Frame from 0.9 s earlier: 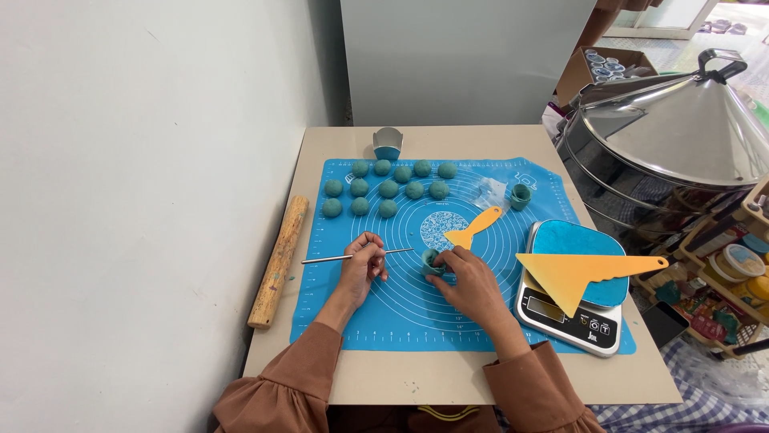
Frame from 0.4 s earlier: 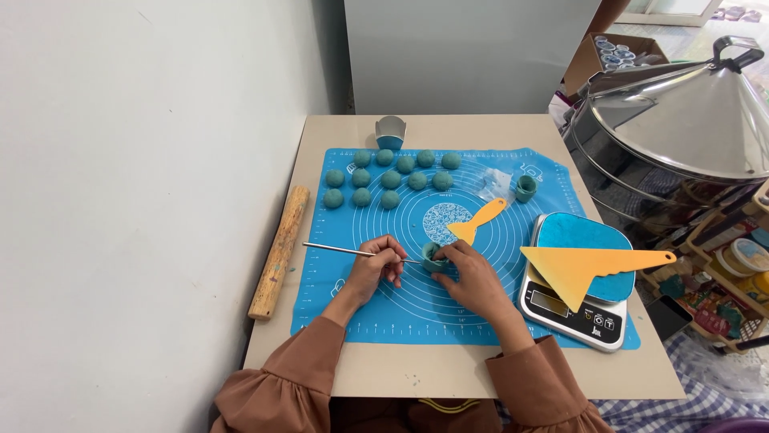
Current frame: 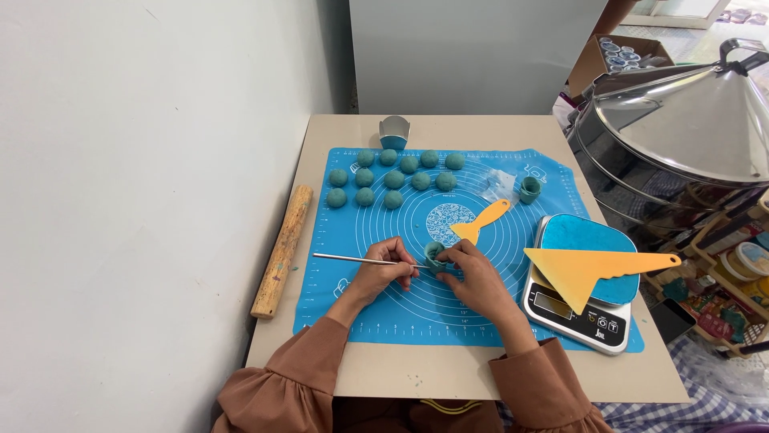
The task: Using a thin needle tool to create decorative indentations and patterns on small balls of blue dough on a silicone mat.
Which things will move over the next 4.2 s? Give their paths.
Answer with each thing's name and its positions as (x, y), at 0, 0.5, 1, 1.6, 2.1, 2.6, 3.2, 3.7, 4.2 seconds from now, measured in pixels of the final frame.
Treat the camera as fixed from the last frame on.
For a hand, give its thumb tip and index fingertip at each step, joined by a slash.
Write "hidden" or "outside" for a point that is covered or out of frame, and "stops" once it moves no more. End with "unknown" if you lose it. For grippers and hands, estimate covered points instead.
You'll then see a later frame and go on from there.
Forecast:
right hand: (440, 277)/(437, 260) (429, 268)/(433, 257) (426, 267)/(430, 259) (428, 269)/(431, 261) (430, 274)/(431, 262) stops

